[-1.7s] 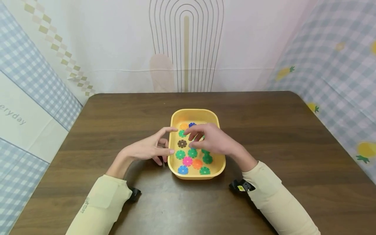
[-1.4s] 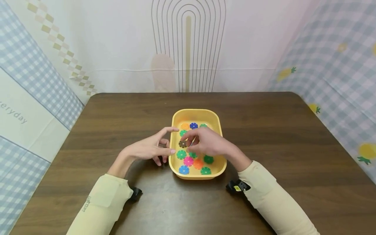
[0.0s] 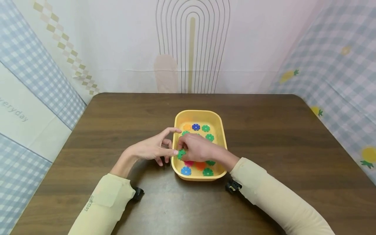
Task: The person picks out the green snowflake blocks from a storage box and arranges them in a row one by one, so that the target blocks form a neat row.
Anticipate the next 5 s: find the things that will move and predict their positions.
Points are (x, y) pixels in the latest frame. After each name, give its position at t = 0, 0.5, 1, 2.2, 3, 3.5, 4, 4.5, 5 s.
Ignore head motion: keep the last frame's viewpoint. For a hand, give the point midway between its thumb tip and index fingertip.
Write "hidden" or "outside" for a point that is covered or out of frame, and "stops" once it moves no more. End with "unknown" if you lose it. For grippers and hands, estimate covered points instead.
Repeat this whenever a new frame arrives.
green snowflake block: (182, 154) (182, 153) (185, 148) (207, 130) (220, 129) (218, 136) (217, 138) stops
yellow plastic storage box: (199, 145) (199, 145) (199, 146) (189, 147) (186, 148) stops
left hand: (181, 141) (181, 142) (180, 143) (170, 145) (166, 146) stops
right hand: (182, 155) (181, 154) (185, 150) (208, 130) (220, 129) (218, 136) stops

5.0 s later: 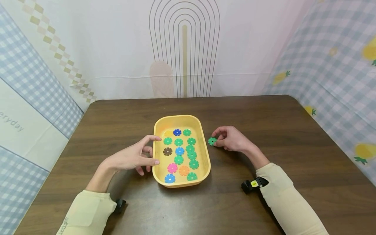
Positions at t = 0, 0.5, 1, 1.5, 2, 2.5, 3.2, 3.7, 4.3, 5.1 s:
green snowflake block: (179, 160) (179, 160) (179, 160) (179, 160) (179, 160) (179, 160) (177, 160) (176, 160) (175, 159) (174, 152)
right hand: (215, 141) (214, 136) (200, 136) (190, 143) (180, 150) (176, 155) (177, 160) (177, 160) (175, 160) (175, 154)

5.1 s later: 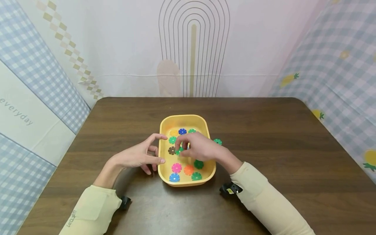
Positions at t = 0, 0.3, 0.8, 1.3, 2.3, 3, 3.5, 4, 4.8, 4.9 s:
green snowflake block: (180, 151) (183, 147) (195, 141) (210, 135) (225, 136) (227, 139) (227, 141) stops
right hand: (180, 154) (183, 149) (196, 142) (212, 136) (226, 137) (229, 139) (229, 141) stops

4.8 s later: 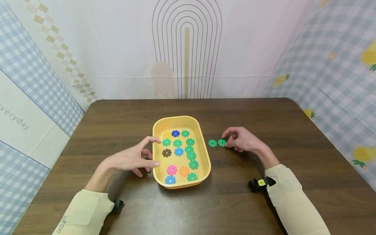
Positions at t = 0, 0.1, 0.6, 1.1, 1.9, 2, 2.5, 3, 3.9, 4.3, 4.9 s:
right hand: (225, 142) (225, 141) (217, 137) (194, 153) (191, 171) (191, 173) (195, 176) (193, 175) stops

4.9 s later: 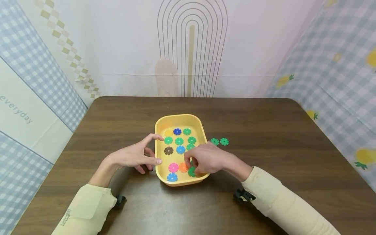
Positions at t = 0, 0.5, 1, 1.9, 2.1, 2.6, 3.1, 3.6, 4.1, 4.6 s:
green snowflake block: (192, 172) (191, 170) (192, 159) (204, 145) (209, 143) (219, 137) (226, 134) (231, 134) (233, 135) (234, 139)
right hand: (194, 171) (192, 169) (191, 160) (206, 145) (210, 143) (220, 138) (227, 134) (233, 134) (234, 134) (236, 138)

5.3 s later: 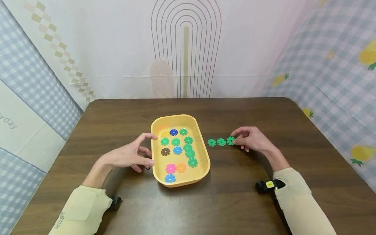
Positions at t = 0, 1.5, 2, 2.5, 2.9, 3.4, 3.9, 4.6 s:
right hand: (233, 139) (199, 148) (194, 161) (195, 162) (195, 162) (196, 163) (196, 161) (194, 160)

